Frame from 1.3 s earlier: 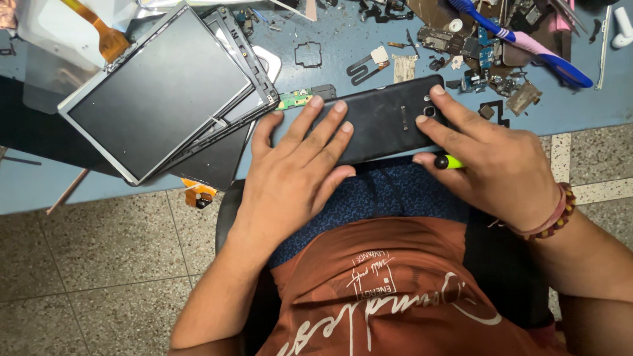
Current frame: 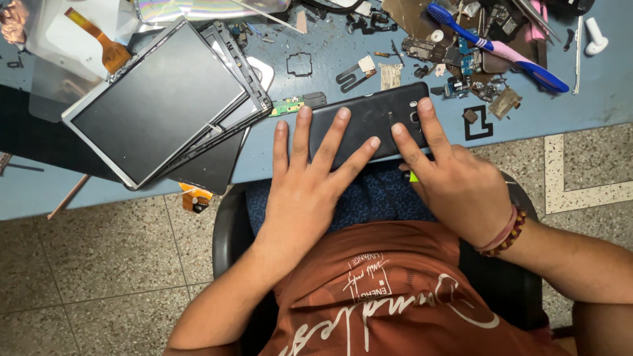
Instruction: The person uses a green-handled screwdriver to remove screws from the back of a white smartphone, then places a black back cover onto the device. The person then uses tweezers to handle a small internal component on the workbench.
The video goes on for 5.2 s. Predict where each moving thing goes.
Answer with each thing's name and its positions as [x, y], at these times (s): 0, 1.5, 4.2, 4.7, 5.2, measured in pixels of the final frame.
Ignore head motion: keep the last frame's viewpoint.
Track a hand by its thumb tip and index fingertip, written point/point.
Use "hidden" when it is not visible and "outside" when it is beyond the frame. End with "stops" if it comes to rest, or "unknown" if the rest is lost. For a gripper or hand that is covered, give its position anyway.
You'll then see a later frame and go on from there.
black smartphone: [370, 125] [380, 177] hidden hidden hidden
green-handled screwdriver: [413, 177] [472, 219] [495, 202] [632, 26] outside
left hand: [332, 172]/[374, 139] [355, 209]/[376, 190] unknown
right hand: [414, 168]/[395, 126] [443, 193]/[427, 178] [452, 181]/[456, 169] [546, 21]/outside outside

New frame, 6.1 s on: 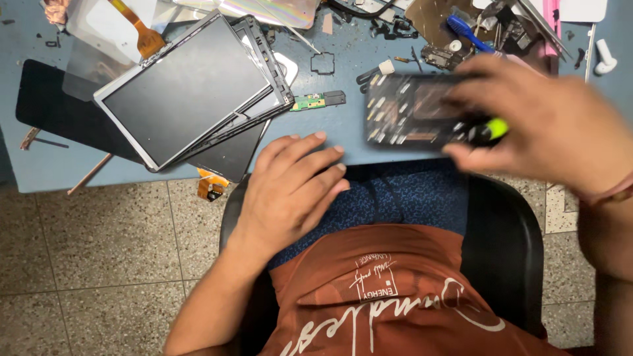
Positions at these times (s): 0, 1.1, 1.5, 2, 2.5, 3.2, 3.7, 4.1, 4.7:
green-handled screwdriver: [497, 128] [498, 154] [502, 155] [452, 152] [476, 163] [388, 163] [380, 169] stops
black phone midframe with copper patch: [431, 112] [397, 135] [398, 133] [399, 134] [398, 133] [395, 119] stops
left hand: [345, 184]/[339, 169] [355, 175]/[349, 151] [358, 172]/[351, 149] [357, 168]/[346, 155] stops
right hand: [455, 152]/[465, 93] [440, 155]/[446, 123] [546, 141]/[496, 145] [440, 157]/[457, 141] [448, 160]/[447, 153] [385, 168]/[362, 139] [379, 172]/[359, 143] [382, 177]/[360, 144] [382, 174]/[365, 143]

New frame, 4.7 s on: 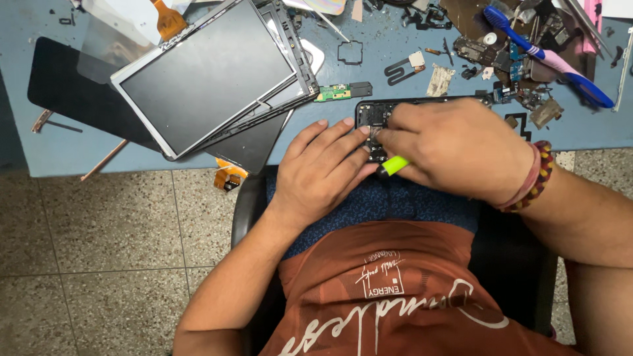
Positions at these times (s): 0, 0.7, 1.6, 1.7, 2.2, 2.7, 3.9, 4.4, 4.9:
green-handled screwdriver: [396, 164] [548, 88] [587, 160] [584, 159] [588, 159] [531, 137] [467, 129] [428, 73] [447, 78]
black phone midframe with copper patch: [417, 111] [422, 130] [416, 130] [415, 129] [411, 128] [411, 128] [420, 130] stops
small square metal shield: [511, 122] [511, 122] [511, 122] [511, 122] [511, 122] [509, 120] hidden [449, 132] [449, 132]
black flex piece with silver square: [405, 67] [405, 67] [405, 67] [405, 67] [405, 67] [405, 67] [405, 67] [393, 71] [409, 79]
left hand: [371, 166]/[364, 150] [374, 167]/[364, 152] [407, 182]/[405, 154] [418, 182]/[417, 148] [422, 175]/[423, 136] [421, 171]/[421, 136] [425, 174]/[425, 130] [426, 167]/[423, 130] [402, 144]/[398, 113]
right hand: [399, 169]/[383, 136] [508, 89]/[506, 67] [566, 156]/[593, 156] [569, 158]/[590, 160] [619, 146]/[594, 155] [497, 134]/[514, 119] [454, 139]/[450, 118] [421, 82]/[411, 57] [431, 91]/[431, 66]

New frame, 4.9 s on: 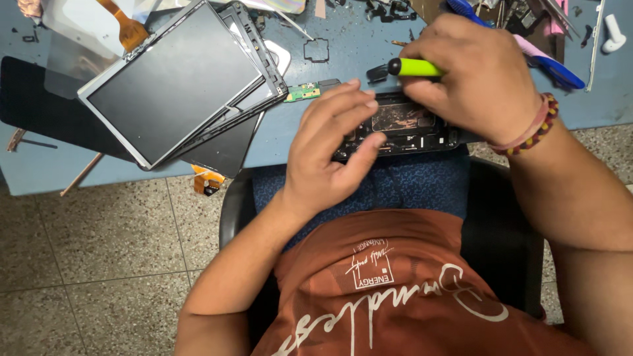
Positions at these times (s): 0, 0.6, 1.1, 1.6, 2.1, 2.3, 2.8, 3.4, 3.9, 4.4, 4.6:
green-handled screwdriver: [420, 67] [430, 130] [481, 44] [469, 37] [488, 35] [511, 29] [530, 31] [385, 151] [426, 105] [443, 6] [432, 2]
black phone midframe with copper patch: [396, 126] [391, 125] [396, 125] [396, 125] [392, 126] [394, 125] [383, 129] [200, 82] [200, 76] [200, 73] [197, 78]
L-shaped logic board: [445, 42] [445, 42] [445, 42] [436, 41] [453, 37] [460, 35] [480, 30] [369, 128] [394, 120] stops
small square metal shield: [424, 122] [424, 122] [424, 122] [424, 122] [424, 122] [424, 122] [408, 118] [208, 66] [210, 58] [213, 53] [213, 53]
black flex piece with silver square: [380, 72] [386, 122] [395, 120] [395, 120] [395, 120] [395, 120] [309, 109] [183, 93] [188, 86] [186, 81] [186, 79]
left hand: [380, 137]/[372, 107] [353, 121]/[354, 93] [360, 121]/[363, 101] [383, 138]/[387, 117] [406, 167]/[399, 101] [403, 165]/[400, 100] [391, 169]/[383, 106] [237, 122]/[169, 83] [234, 112]/[178, 81] [238, 109]/[186, 78] [263, 115]/[226, 88]
right hand: [407, 81]/[404, 56] [414, 137]/[408, 112] [467, 54]/[475, 38] [463, 51]/[462, 36] [472, 46]/[479, 29] [483, 40]/[494, 22] [486, 38]/[502, 8] [386, 150]/[371, 119] [418, 114]/[412, 84] [470, 31]/[467, 5] [465, 27]/[458, 10]

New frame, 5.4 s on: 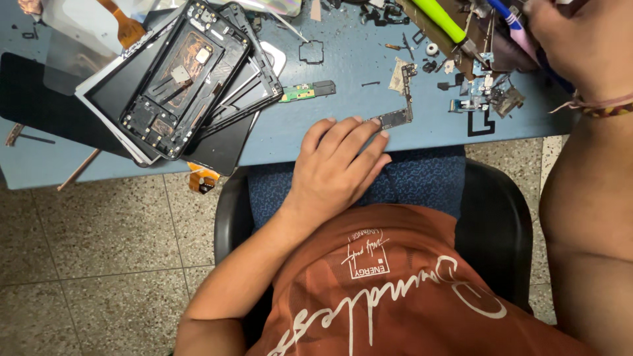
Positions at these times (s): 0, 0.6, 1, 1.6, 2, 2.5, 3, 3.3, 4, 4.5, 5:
metal tweezers: hidden [495, 119] [483, 149] [480, 131] [478, 135] [475, 135] [470, 135] [470, 135] [475, 147] stops
L-shaped logic board: [391, 120] [391, 118] [392, 121] [398, 113] [398, 113] [400, 104] [400, 102] [394, 120] [398, 120] stops
left hand: [385, 157]/[385, 134] [386, 159]/[387, 127] [395, 162]/[390, 129] [393, 147]/[401, 118] [391, 148]/[402, 119] [386, 147]/[399, 120] [383, 147]/[398, 120] [384, 149]/[391, 127] stops
right hand: [532, 5]/[534, 10] [460, 119]/[488, 119] [443, 136]/[461, 134] [433, 119]/[452, 123] [429, 120]/[451, 126] [427, 121]/[448, 126] [424, 121]/[445, 125] [424, 119]/[446, 126] [425, 133]/[450, 137] stops

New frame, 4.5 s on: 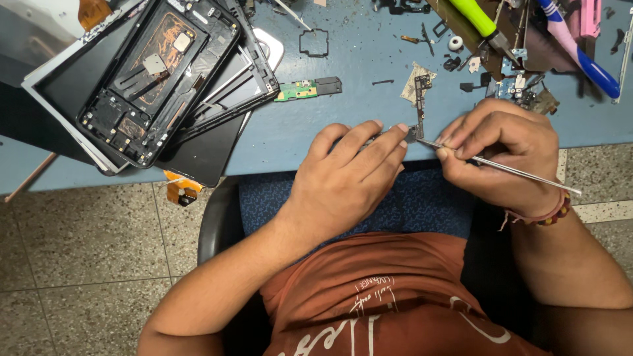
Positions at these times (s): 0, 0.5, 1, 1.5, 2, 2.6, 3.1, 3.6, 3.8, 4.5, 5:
metal tweezers: [500, 166] [499, 169] [510, 162] [486, 173] [482, 176] [481, 176] [482, 176] [486, 170] [481, 168] [487, 175] [489, 177]

